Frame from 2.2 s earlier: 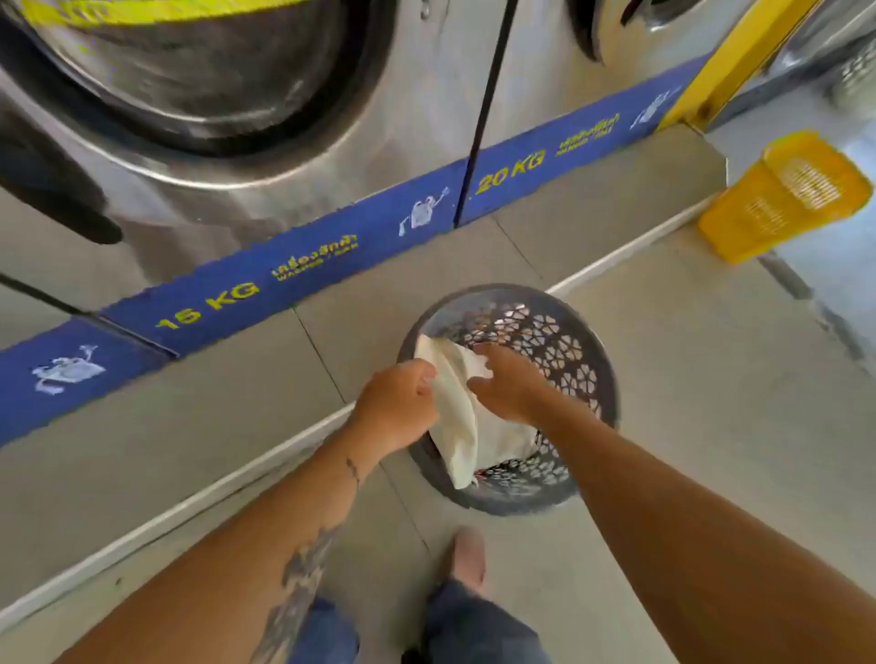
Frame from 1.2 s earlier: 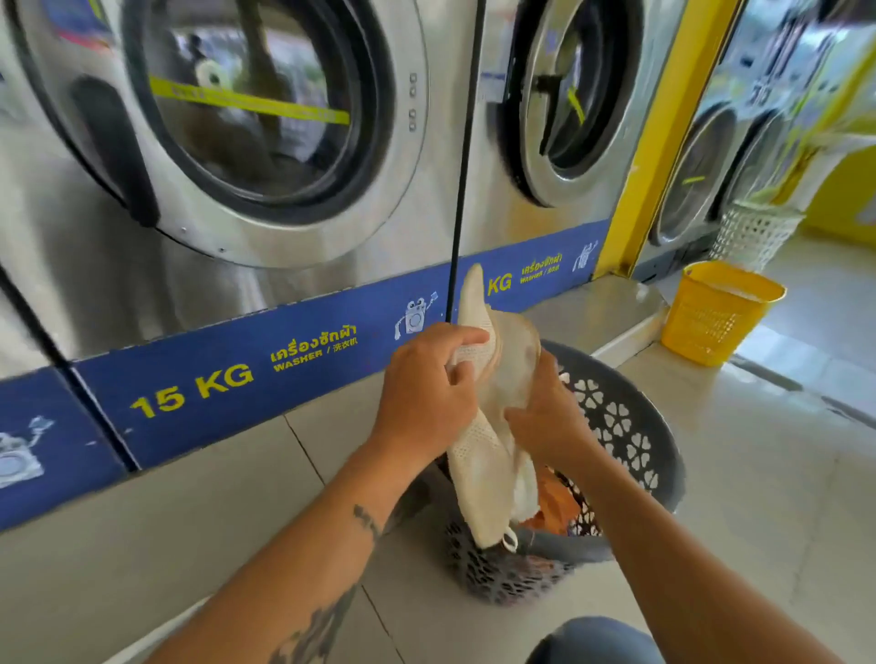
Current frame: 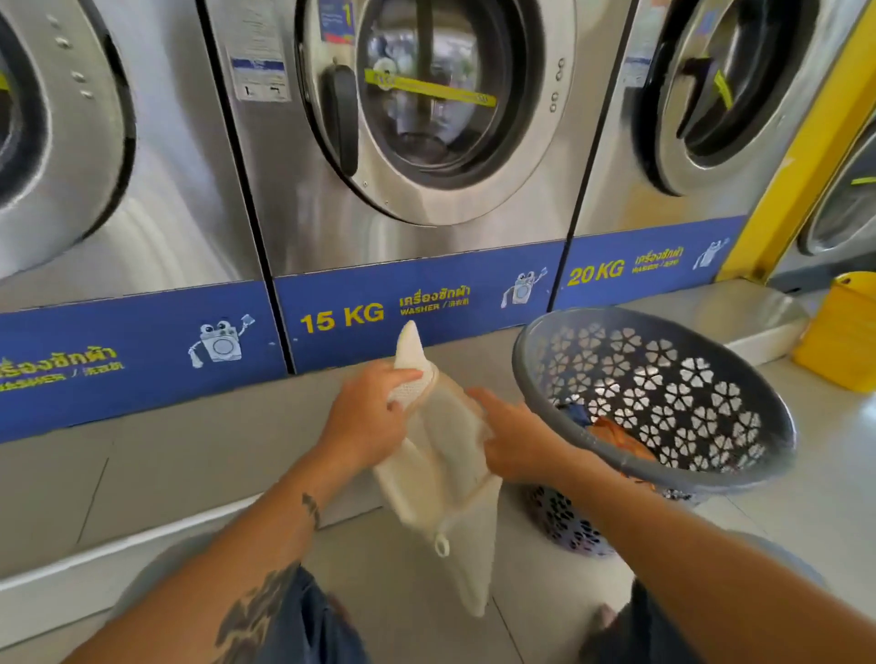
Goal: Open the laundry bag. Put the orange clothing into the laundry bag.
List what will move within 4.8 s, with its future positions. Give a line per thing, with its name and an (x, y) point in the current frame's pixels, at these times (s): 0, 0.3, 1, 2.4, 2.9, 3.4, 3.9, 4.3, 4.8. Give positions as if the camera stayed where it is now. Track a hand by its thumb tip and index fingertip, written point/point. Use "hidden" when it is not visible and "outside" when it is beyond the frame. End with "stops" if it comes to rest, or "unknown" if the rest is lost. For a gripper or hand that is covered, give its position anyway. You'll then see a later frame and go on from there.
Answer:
white mesh laundry bag: (441, 472) (470, 455) (503, 425) (476, 425) (481, 425) (469, 432) (476, 439) (481, 448) (473, 455)
orange garment: (619, 441) (619, 441) (599, 466) (544, 393) (541, 398) (519, 412) (513, 403) (512, 423) (524, 452)
left hand: (396, 405)/(420, 373) (431, 386)/(451, 351) (475, 363)/(488, 337) (442, 355)/(456, 325) (447, 353)/(459, 324) (442, 355)/(458, 324) (457, 356)/(468, 329) (449, 354)/(456, 328) (455, 368)/(464, 342)
right hand: (485, 445)/(463, 389) (513, 445)/(490, 400) (590, 487)/(559, 433) (516, 404)/(503, 399) (545, 387)/(519, 379) (508, 398)/(497, 354) (509, 389)/(496, 364) (515, 424)/(503, 362) (496, 406)/(484, 378)

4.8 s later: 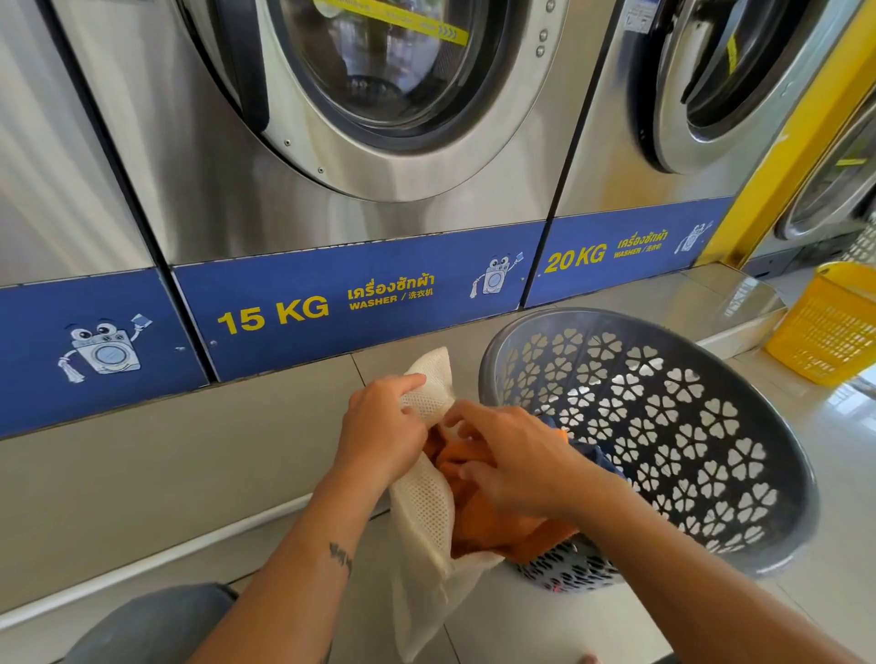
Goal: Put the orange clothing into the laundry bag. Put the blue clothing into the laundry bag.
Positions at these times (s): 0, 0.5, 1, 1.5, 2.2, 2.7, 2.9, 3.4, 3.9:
white mesh laundry bag: (427, 527) (441, 533) (415, 527) (423, 588) (413, 610) (426, 609) (441, 589) (447, 555) (449, 532)
orange garment: (493, 500) (497, 485) (492, 504) (483, 504) (428, 558) (440, 550) stops
dark blue garment: (591, 457) (591, 457) (591, 457) (591, 457) (591, 457) (591, 457) (585, 465) (574, 477) (585, 510)
left hand: (405, 405)/(418, 366) (411, 405)/(419, 369) (405, 419)/(415, 383) (364, 504)/(372, 462) (359, 526)/(380, 486) (377, 518)/(395, 481) (390, 508)/(406, 471) (419, 474)/(429, 441) (438, 475)/(432, 431)
right hand: (458, 463)/(443, 421) (517, 465)/(509, 412) (515, 481)/(487, 425) (412, 513)/(414, 498) (442, 596)/(442, 564) (419, 560)/(413, 514) (501, 439)/(473, 416) (587, 476)/(564, 429) (553, 484)/(538, 453)

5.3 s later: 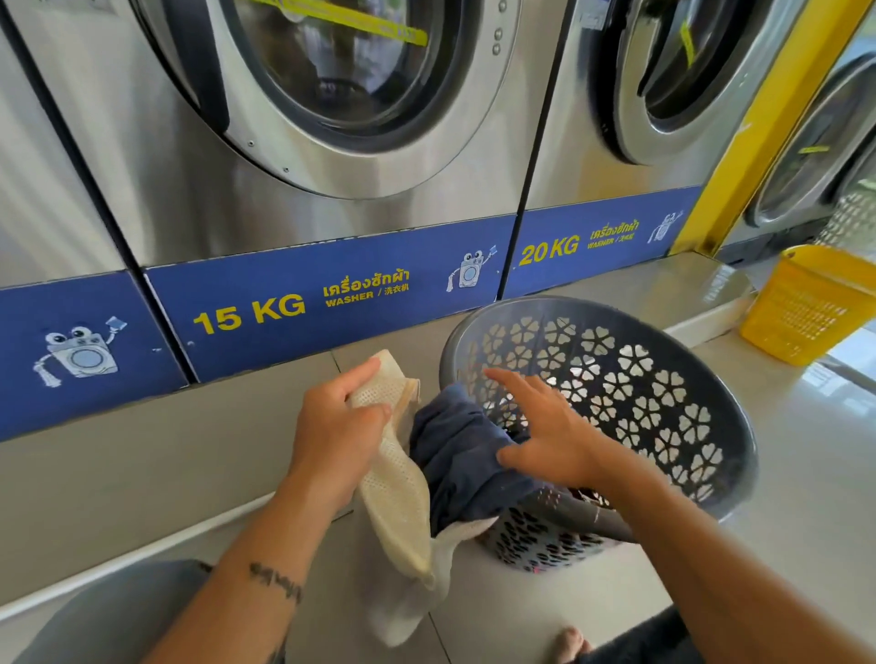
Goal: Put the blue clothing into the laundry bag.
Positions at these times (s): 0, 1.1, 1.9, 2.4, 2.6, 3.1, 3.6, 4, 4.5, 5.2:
white mesh laundry bag: (400, 513) (405, 521) (397, 527) (394, 528) (396, 527) (385, 528) (373, 573) (323, 606) (339, 598) (358, 590)
dark blue garment: (465, 459) (465, 465) (458, 466) (463, 469) (464, 456) (459, 489) (443, 474) (363, 568) (367, 547) (403, 525)
left hand: (382, 403)/(375, 350) (383, 413)/(377, 360) (379, 415)/(372, 362) (380, 420)/(375, 367) (376, 417)/(367, 364) (367, 420)/(365, 367) (354, 477)/(347, 436) (286, 525)/(297, 472) (292, 521)/(316, 469) (321, 511)/(338, 469)
right hand: (501, 452)/(484, 375) (513, 467)/(483, 458) (491, 439)/(475, 381) (491, 433)/(496, 427) (444, 446)/(444, 415) (479, 469)/(474, 427) (413, 505)/(403, 468) (336, 571)/(326, 531) (382, 556)/(390, 521) (388, 531)/(369, 513)

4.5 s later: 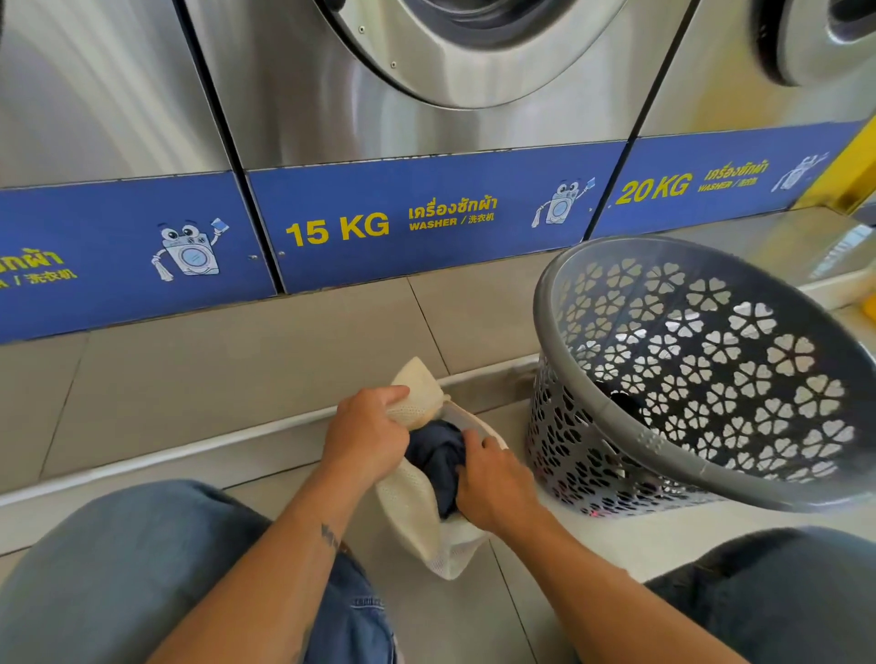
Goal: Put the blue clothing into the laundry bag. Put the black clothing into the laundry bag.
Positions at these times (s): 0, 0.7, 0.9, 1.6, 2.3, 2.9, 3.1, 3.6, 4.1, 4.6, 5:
white mesh laundry bag: (424, 500) (442, 496) (456, 486) (493, 442) (489, 439) (475, 466) (466, 477) (462, 476) (436, 484) (442, 488) (446, 488)
dark blue garment: (438, 463) (467, 451) stops
black garment with patterned trim: (624, 405) (624, 405) (624, 405) (613, 425) (611, 419) (639, 366) (610, 373) (643, 389) (600, 447) (603, 451) (596, 438)
left hand: (384, 425)/(405, 382) (411, 420)/(427, 384) (430, 418)/(441, 379) (485, 374)/(479, 339) (479, 381)/(479, 345) (457, 389)/(460, 350) (446, 392)/(449, 353) (441, 394)/(448, 350) (417, 410)/(427, 362) stops
right hand: (459, 471)/(467, 442) (477, 448)/(456, 429) (558, 332)/(531, 306) (587, 417)/(577, 370) (596, 401)/(576, 389) (622, 323)/(610, 305) (585, 401)/(561, 353) (645, 348)/(600, 340) (560, 384)/(555, 308) (587, 392)/(595, 369) (559, 376)/(546, 314)

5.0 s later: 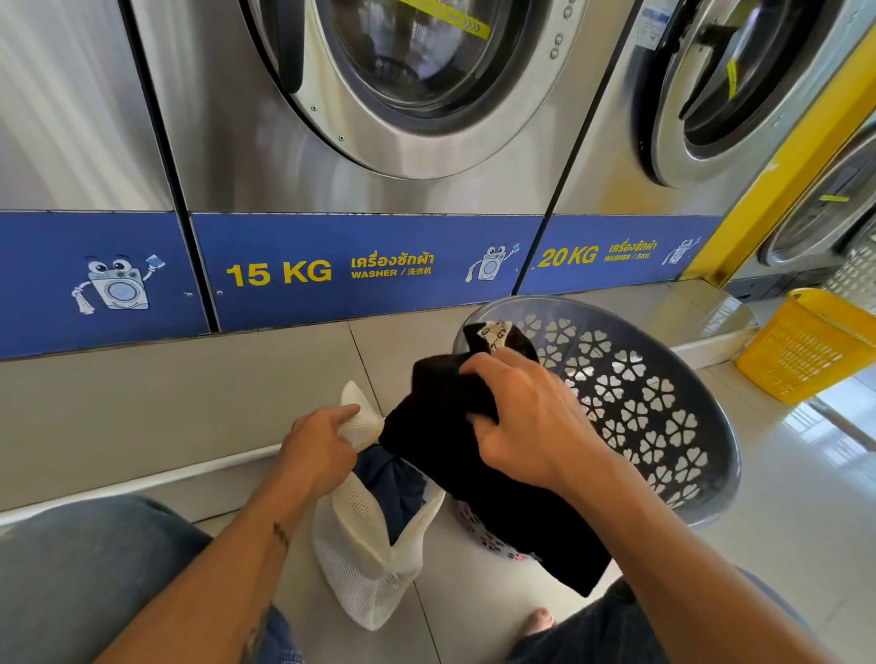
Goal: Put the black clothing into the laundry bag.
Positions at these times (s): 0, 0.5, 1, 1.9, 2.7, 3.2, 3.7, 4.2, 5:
white mesh laundry bag: (370, 527) (359, 534) (354, 541) (309, 517) (307, 512) (295, 499) (268, 516) (282, 529) (290, 525)
black garment with patterned trim: (493, 465) (482, 488) (439, 469) (381, 499) (366, 518) (342, 509) (319, 526) (335, 517) (323, 504)
left hand: (340, 450)/(355, 402) (338, 449)/(350, 402) (318, 454)/(328, 408) (290, 449)/(314, 410) (298, 443)/(315, 406) (284, 429)/(310, 392) (245, 464)/(270, 424) (271, 477)/(292, 420) (254, 470)/(269, 413)
right hand: (469, 413)/(460, 360) (478, 465)/(473, 393) (401, 433)/(391, 369) (319, 523)/(298, 508) (385, 513)/(385, 487) (310, 502)/(300, 493) (311, 515)/(296, 485) (325, 578)/(334, 507) (286, 555)/(277, 527)

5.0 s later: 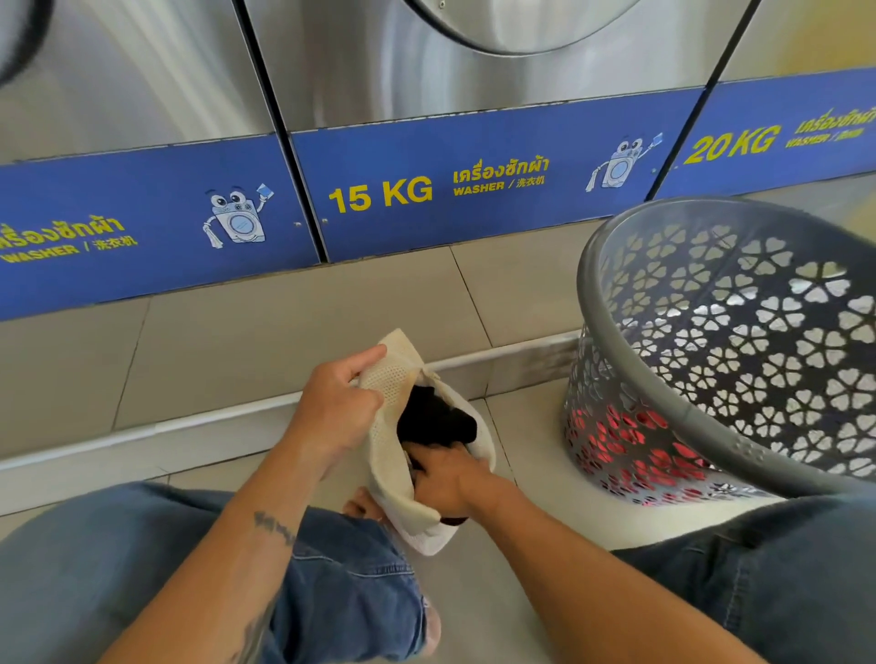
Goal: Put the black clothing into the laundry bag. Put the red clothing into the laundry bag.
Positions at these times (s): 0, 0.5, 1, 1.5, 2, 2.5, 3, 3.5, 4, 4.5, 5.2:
white mesh laundry bag: (411, 452) (399, 455) (406, 457) (444, 450) (482, 460) (482, 456) (490, 459) (502, 461) (518, 442) (526, 415) (519, 425)
black garment with patterned trim: (438, 431) (427, 452) (424, 427) (449, 399) (449, 399) (495, 427) (519, 434) stops
red garment: (632, 452) (632, 452) (632, 452) (632, 452) (632, 452) (632, 452) (632, 452) (632, 452) (632, 452) (675, 456) (691, 434)
left hand: (373, 397)/(382, 341) (389, 408)/(377, 346) (362, 399)/(380, 339) (367, 389)/(385, 334) (423, 405)/(442, 350) (429, 397)/(440, 346) (441, 399)/(447, 347) (448, 398)/(457, 343) (470, 377)/(485, 325) (490, 358)/(504, 315) (484, 365)/(498, 324)
right hand: (407, 476)/(396, 448) (425, 476)/(442, 429) (421, 465)/(400, 433) (488, 420)/(487, 403) (520, 471)/(519, 419) (484, 491)/(477, 432) (518, 466)/(536, 431) (531, 357)/(515, 324) (664, 355)/(648, 322) (628, 447)/(597, 403) (642, 402)/(614, 391)

